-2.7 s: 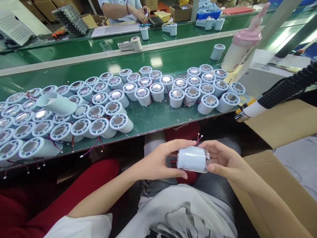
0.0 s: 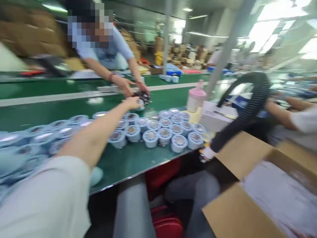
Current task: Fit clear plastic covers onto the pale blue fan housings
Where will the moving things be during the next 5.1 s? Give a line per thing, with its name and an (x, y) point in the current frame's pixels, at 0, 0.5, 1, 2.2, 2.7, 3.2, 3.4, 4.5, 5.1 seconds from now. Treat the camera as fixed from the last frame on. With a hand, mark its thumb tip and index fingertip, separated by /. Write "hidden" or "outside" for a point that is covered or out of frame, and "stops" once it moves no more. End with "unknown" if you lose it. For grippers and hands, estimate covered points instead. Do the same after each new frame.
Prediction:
pale blue fan housing: (95, 176) (84, 186) (128, 171) (164, 201) (169, 205) (171, 213) (171, 213) (185, 176) (194, 169)
clear plastic cover: hidden hidden (199, 198) (174, 205) (176, 207) (179, 215) (180, 215) (189, 181) (199, 174)

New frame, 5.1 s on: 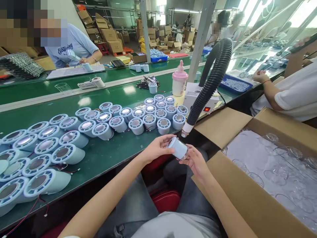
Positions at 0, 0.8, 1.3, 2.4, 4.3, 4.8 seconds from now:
pale blue fan housing: (177, 148) (160, 177) (147, 174) (146, 185) hidden hidden
clear plastic cover: (181, 151) (167, 179) (172, 172) (165, 183) hidden hidden
left hand: (177, 152)/(178, 137) (155, 204)/(161, 161) (149, 194)/(148, 167) (148, 206)/(148, 180) unknown
right hand: (189, 148)/(184, 147) (171, 167)/(171, 169) (171, 158)/(172, 163) (166, 180)/(161, 167) outside (274, 158)/(252, 164)

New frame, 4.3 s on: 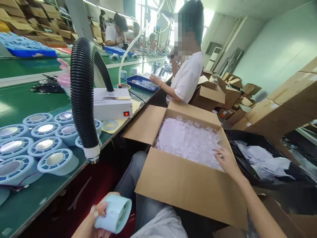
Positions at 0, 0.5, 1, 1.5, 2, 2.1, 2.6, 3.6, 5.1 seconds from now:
clear plastic cover: hidden (179, 153) (85, 236) outside outside outside outside outside hidden
right hand: (215, 154)/(214, 153) (179, 144)/(173, 155) outside outside outside outside outside outside unknown

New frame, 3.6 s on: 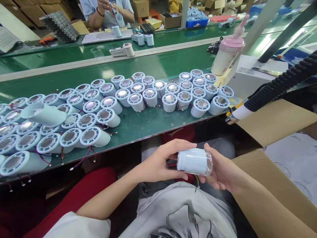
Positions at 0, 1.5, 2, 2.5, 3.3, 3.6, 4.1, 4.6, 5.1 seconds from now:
pale blue fan housing: (192, 161) hidden (157, 62) stops
clear plastic cover: (201, 163) hidden (157, 65) stops
pale blue fan housing: (136, 102) (136, 102) (124, 103) (152, 149) (175, 154) (178, 159) (185, 154) stops

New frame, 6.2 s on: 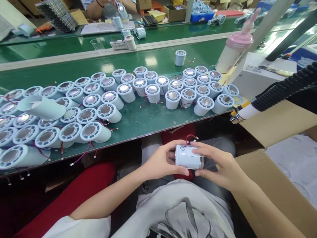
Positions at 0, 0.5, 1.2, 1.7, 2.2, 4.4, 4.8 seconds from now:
pale blue fan housing: (188, 157) (190, 161) (190, 163) (192, 163) (190, 159) (174, 47) (174, 47)
clear plastic cover: (196, 159) (197, 163) (202, 165) (207, 165) (204, 161) (174, 51) (174, 51)
pale blue fan housing: (173, 99) (173, 99) (173, 99) (173, 99) (173, 99) (167, 114) (181, 153)
clear plastic cover: hidden hidden hidden hidden hidden (222, 154) (196, 140)
left hand: (191, 177)/(188, 143) (189, 184)/(191, 140) (187, 186)/(196, 146) (185, 186)/(196, 148) (191, 177)/(192, 144) (171, 112)/(167, 112) (188, 157)/(187, 149)
right hand: (195, 172)/(192, 153) (199, 176)/(197, 153) (202, 159)/(196, 154) (200, 145)/(194, 166) (212, 165)/(192, 148) (218, 160)/(208, 142) (196, 146)/(187, 137)

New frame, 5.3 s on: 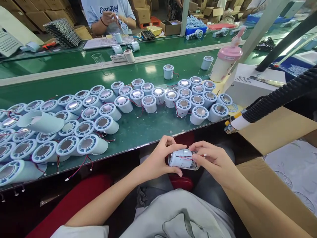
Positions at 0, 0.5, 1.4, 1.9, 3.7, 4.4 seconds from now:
pale blue fan housing: (181, 159) (183, 161) (185, 167) (192, 151) (147, 111) (212, 133)
clear plastic cover: (190, 160) (191, 162) (194, 168) (201, 156) (208, 162) (255, 187)
left hand: (185, 178)/(187, 148) (186, 175)/(185, 147) (184, 190)/(191, 152) (192, 166)/(195, 140) (150, 120)/(141, 109) (216, 135)/(220, 136)
right hand: (192, 155)/(196, 168) (194, 174)/(190, 160) (199, 163)/(193, 156) (207, 151)/(201, 147) (212, 157)/(202, 160) (269, 184)/(252, 183)

